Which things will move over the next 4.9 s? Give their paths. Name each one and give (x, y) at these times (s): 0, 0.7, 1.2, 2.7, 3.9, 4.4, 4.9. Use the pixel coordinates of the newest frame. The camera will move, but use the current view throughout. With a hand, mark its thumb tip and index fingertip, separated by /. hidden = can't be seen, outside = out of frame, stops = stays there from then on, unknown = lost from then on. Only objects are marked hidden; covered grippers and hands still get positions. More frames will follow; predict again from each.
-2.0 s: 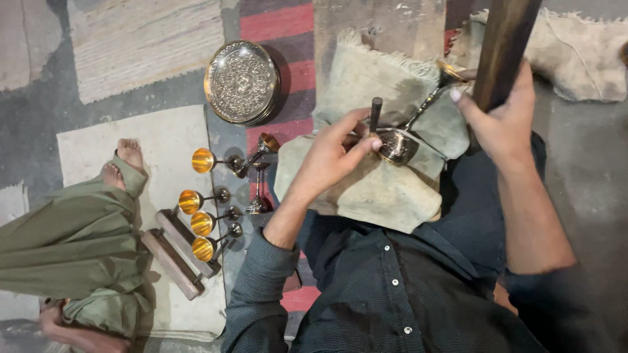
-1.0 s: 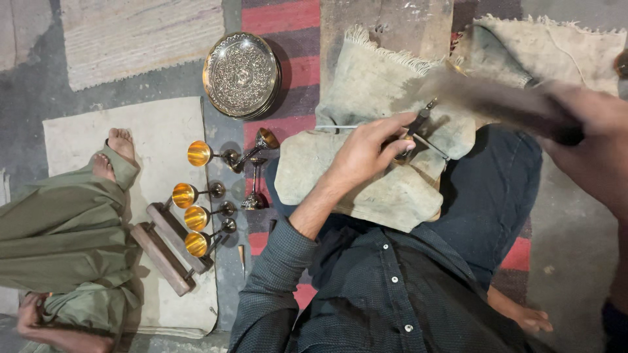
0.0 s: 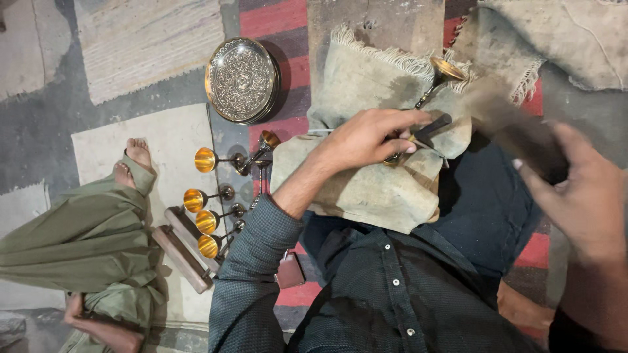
dark wooden mallet stick: (518, 132) (517, 180) (507, 164) (480, 57) (607, 178) outside outside
small dark engraving chisel: (428, 130) (412, 161) (406, 146) (358, 81) (533, 137) (577, 133) (562, 121)
engraved black and brass goblet: (422, 102) (422, 102) (422, 102) (393, 92) (516, 61) stops
left hand: (414, 149)/(430, 114) (396, 180)/(415, 146) (390, 168)/(408, 134) (359, 109)/(359, 68) (501, 155)/(536, 128) (549, 158)/(574, 122) (532, 149)/(559, 112)
right hand: (524, 171)/(550, 136) (499, 197)/(532, 171) (492, 188)/(532, 160) (454, 116)/(490, 81) (593, 219)/outside outside outside

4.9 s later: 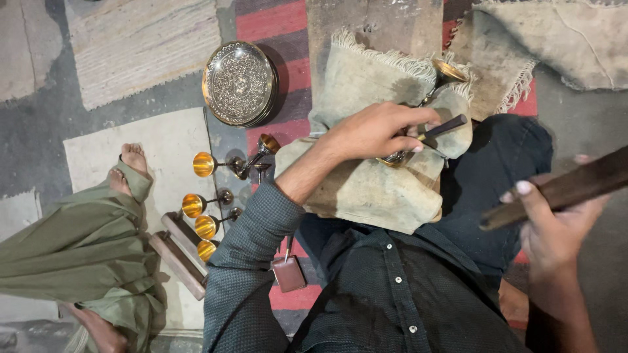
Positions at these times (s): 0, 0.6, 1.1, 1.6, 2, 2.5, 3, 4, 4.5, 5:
dark wooden mallet stick: (561, 189) (518, 136) (546, 136) (549, 142) (494, 136) (508, 134) (566, 141) (532, 129) (504, 123) (517, 133)
small dark engraving chisel: (441, 129) (423, 121) (418, 119) (422, 116) (426, 112) (434, 109) (434, 107) (413, 96) (415, 107) (427, 111)
left hand: (423, 151)/(438, 122) (404, 142)/(422, 115) (399, 139)/(420, 110) (400, 135)/(423, 108) (404, 133)/(428, 108) (412, 130)/(435, 104) (414, 126)/(439, 97) (396, 122)/(410, 92) (398, 125)/(418, 97) (407, 128)/(429, 101)
right hand: (519, 189)/(568, 160) (478, 172)/(515, 139) (482, 166)/(510, 143) (485, 165)/(519, 140) (485, 168)/(511, 145) (484, 162)/(515, 136) (493, 165)/(523, 146) (490, 170)/(533, 141) (497, 164)/(541, 121) (482, 168)/(520, 140)

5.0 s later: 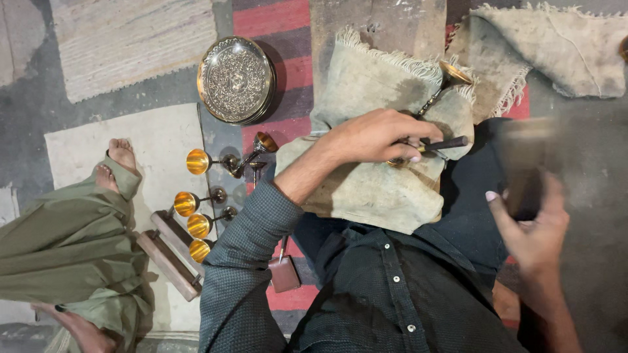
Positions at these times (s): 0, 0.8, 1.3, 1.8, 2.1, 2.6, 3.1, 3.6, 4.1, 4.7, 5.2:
dark wooden mallet stick: (525, 169) (562, 183) (517, 184) (542, 179) (519, 168) (537, 140) (526, 132) (570, 139) (528, 128) (591, 128) (548, 115)
small dark engraving chisel: (441, 145) (454, 155) (459, 158) (459, 148) (451, 134) (455, 125) (456, 127) (466, 123) (473, 123) (475, 123) (472, 116)
left hand: (420, 160)/(443, 136) (433, 169)/(456, 146) (437, 172)/(463, 150) (436, 161)/(459, 140) (443, 148)/(458, 120) (443, 147)/(451, 116) (451, 144)/(460, 113) (454, 144)/(465, 113) (461, 143)/(474, 112) (460, 141)/(478, 109) (458, 136)/(474, 105)
right hand: (490, 199)/(529, 176) (512, 205)/(549, 183) (517, 210)/(550, 189) (528, 213)/(560, 186) (525, 207)/(553, 168) (541, 174)/(568, 147) (555, 153)/(572, 126) (550, 154)/(573, 125) (550, 150)/(577, 128) (554, 151)/(583, 131) (571, 154)/(595, 122)

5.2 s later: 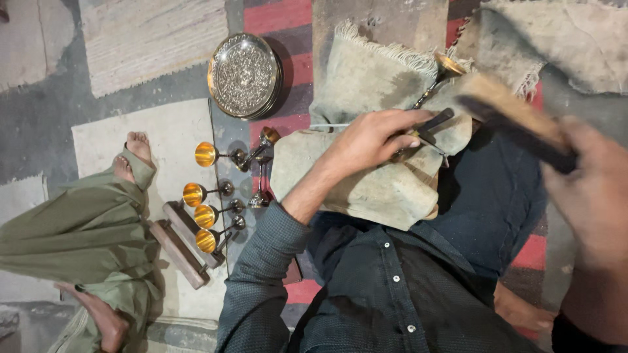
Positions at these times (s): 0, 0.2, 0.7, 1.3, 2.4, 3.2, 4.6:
dark wooden mallet stick: (516, 122) (583, 134) (480, 46) (448, 55) (476, 64) (447, 94) (473, 154)
small dark engraving chisel: (431, 124) (430, 124) (353, 114) (381, 107) (377, 110) (372, 114) (383, 130)
engraved black and brass goblet: (420, 102) (420, 102) (405, 112) (378, 105) stops
left hand: (418, 143)/(432, 112) (414, 143)/(426, 114) (368, 141)/(359, 111) (387, 127)/(380, 94) (379, 131)/(373, 97) (373, 134)/(371, 100) (374, 149)/(386, 119)
right hand: (539, 161)/(561, 130) (519, 142)/(565, 111) (456, 92)/(479, 66) (452, 98)/(477, 67) (490, 108)/(498, 72) (475, 119)/(471, 84) (455, 207)/(482, 170)

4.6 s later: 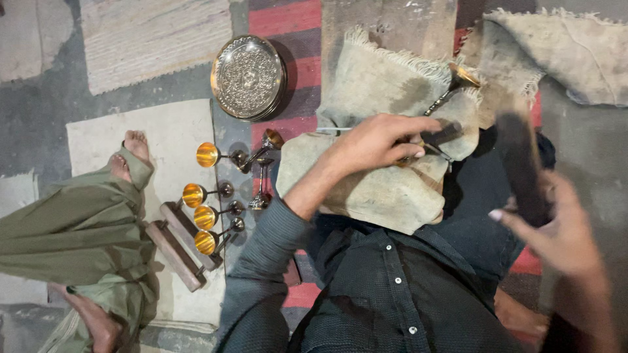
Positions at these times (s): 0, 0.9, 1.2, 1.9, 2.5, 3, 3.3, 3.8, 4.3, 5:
dark wooden mallet stick: (520, 162) (499, 184) (570, 194) (504, 180) (500, 143) (502, 131) (541, 113) (501, 117) (505, 117) (499, 133)
small dark engraving chisel: (437, 135) (446, 154) (447, 155) (449, 152) (432, 136) (428, 135) (432, 128) (435, 126) (437, 126) (426, 135)
left hand: (425, 154)/(441, 124) (424, 167)/(454, 149) (425, 166)/(452, 149) (424, 161)/(452, 145) (426, 150)/(425, 124) (427, 147)/(427, 122) (429, 145)/(428, 119) (429, 146)/(431, 116) (430, 147)/(435, 115) (428, 147)/(425, 125)
right hand: (499, 215)/(530, 178) (489, 213)/(521, 189) (491, 212)/(521, 200) (499, 212)/(526, 187) (535, 185)/(546, 149) (552, 165)/(560, 119) (532, 160)/(549, 113) (539, 154)/(550, 105) (535, 144)/(564, 98) (557, 160)/(552, 122)

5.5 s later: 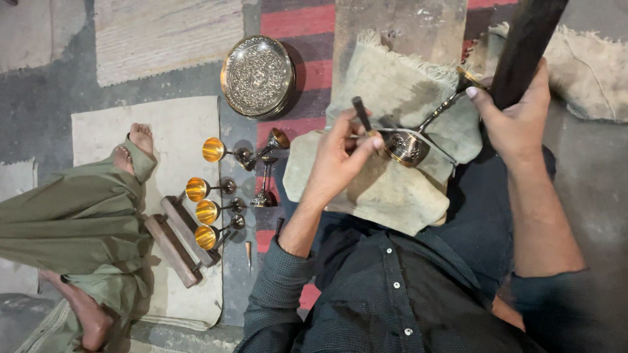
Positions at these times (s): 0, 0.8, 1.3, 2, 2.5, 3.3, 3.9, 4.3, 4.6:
dark wooden mallet stick: (525, 49) (544, 179) (526, 179) (594, 188) (589, 172) (589, 175) (608, 181) (551, 169) (618, 172)
small dark engraving chisel: (364, 118) (464, 134) (467, 133) (452, 138) (454, 140) (460, 143) (467, 140) (449, 137) (454, 142)
engraved black and brass goblet: (432, 118) (451, 111) stops
left hand: (378, 141)/(368, 113) (442, 150)/(469, 124) (445, 149)/(471, 128) (431, 154)/(453, 130) (436, 156)/(458, 132) (439, 156)/(463, 135) (445, 154)/(468, 129) (444, 155)/(452, 127) (447, 159)/(456, 131)
right hand: (472, 90)/(510, 58) (503, 213)/(532, 192) (508, 215)/(543, 184) (516, 198)/(561, 176) (522, 198)/(550, 177) (527, 202)/(558, 176) (545, 199)/(594, 167) (526, 200)/(577, 169) (545, 176)/(583, 153)

